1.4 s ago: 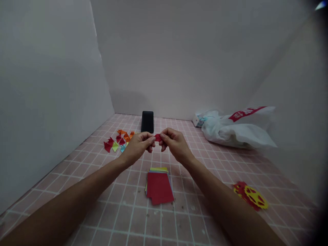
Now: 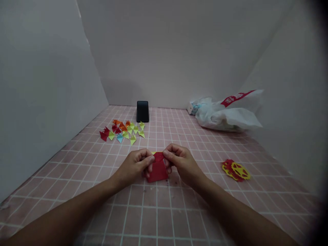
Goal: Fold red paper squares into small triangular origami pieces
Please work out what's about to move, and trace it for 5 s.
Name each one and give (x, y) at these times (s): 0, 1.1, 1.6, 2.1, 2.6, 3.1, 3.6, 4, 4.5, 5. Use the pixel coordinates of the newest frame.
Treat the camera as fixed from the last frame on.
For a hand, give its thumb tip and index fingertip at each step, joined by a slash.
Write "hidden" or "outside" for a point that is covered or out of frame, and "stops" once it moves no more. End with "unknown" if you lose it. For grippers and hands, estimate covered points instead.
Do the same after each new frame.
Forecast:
folded red origami paper: (159, 157) (156, 159) (157, 160) (157, 160) (157, 159) (157, 158) (157, 160) (157, 159) (157, 161) (156, 163)
left hand: (157, 157)/(151, 164) (159, 161)/(154, 164) (158, 162)/(154, 165) (158, 160)/(153, 168) (155, 160)/(157, 156) (157, 161)/(157, 164) (157, 160)/(155, 163) (156, 161)/(154, 160) stops
right hand: (162, 150)/(165, 157) (155, 159)/(158, 162) (157, 155)/(161, 164) (158, 155)/(163, 166) (159, 152)/(165, 163) (155, 159)/(156, 161) (157, 156)/(159, 163) (157, 157)/(160, 162) (158, 157)/(161, 163) (158, 157)/(161, 165)

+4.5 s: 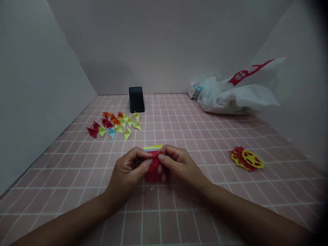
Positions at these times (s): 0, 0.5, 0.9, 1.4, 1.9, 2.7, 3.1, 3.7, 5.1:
right hand: (156, 157)/(160, 163) (156, 156)/(161, 165) (156, 157)/(158, 155) (154, 158)/(158, 158) stops

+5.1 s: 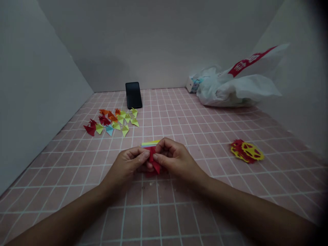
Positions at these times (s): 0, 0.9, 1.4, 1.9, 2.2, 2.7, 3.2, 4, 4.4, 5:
right hand: (151, 156)/(157, 155) (151, 157)/(157, 155) (151, 154)/(157, 158) stops

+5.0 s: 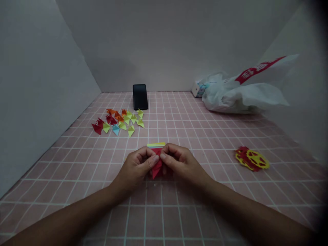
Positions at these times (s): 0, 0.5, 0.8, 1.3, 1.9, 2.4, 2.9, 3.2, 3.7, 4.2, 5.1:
left hand: (161, 157)/(155, 164) (161, 155)/(157, 165) (160, 155)/(154, 163) (158, 152)/(154, 164) (156, 152)/(156, 164) (158, 154)/(157, 164) (158, 154)/(156, 162) (158, 152)/(154, 160) (159, 156)/(156, 160) (157, 153)/(154, 158) (156, 152)/(153, 158)
right hand: (159, 155)/(164, 162) (162, 151)/(168, 158) (161, 149)/(163, 158) (159, 154)/(162, 160) (158, 155)/(165, 159) (157, 156)/(165, 161) (158, 155)/(162, 163) (159, 152)/(159, 164) (159, 154)/(162, 164) (158, 152)/(159, 163) (159, 155)/(161, 153)

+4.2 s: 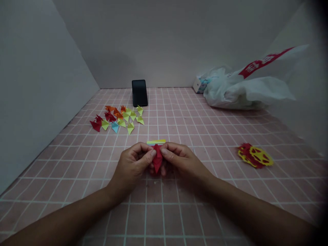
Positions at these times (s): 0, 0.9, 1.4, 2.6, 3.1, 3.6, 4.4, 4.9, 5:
right hand: (159, 149)/(159, 160) (159, 152)/(161, 150) (156, 158)/(157, 154) (163, 153)/(162, 161) (163, 156)/(160, 164) (162, 155)/(161, 164) (158, 151)/(163, 160) (159, 154)/(161, 163) (161, 151)/(163, 159)

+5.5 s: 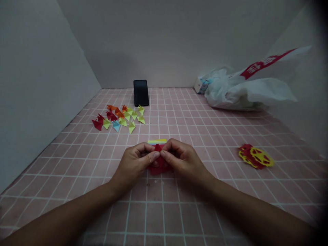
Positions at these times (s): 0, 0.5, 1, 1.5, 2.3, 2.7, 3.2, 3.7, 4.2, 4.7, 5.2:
folded red origami paper: (159, 154) (161, 161) (160, 160) (160, 159) (159, 157) (159, 158) (160, 156) (160, 153) (160, 153) (157, 149) (158, 150)
left hand: (161, 153)/(157, 156) (164, 165)/(160, 168) (164, 158)/(160, 160) (162, 152)/(159, 160) (161, 149)/(156, 158) (160, 151)/(155, 156) (161, 151)/(158, 155) (160, 151)/(159, 152) (161, 152)/(156, 159) (162, 153)/(156, 147) (161, 153)/(158, 153)
right hand: (160, 152)/(164, 158) (160, 153)/(165, 162) (160, 150)/(164, 157) (161, 150)/(165, 156) (159, 150)/(162, 156) (158, 150)/(163, 159) (159, 150)/(163, 159) (160, 148)/(164, 156) (160, 150)/(164, 157) (158, 154)/(161, 148) (157, 154)/(159, 151)

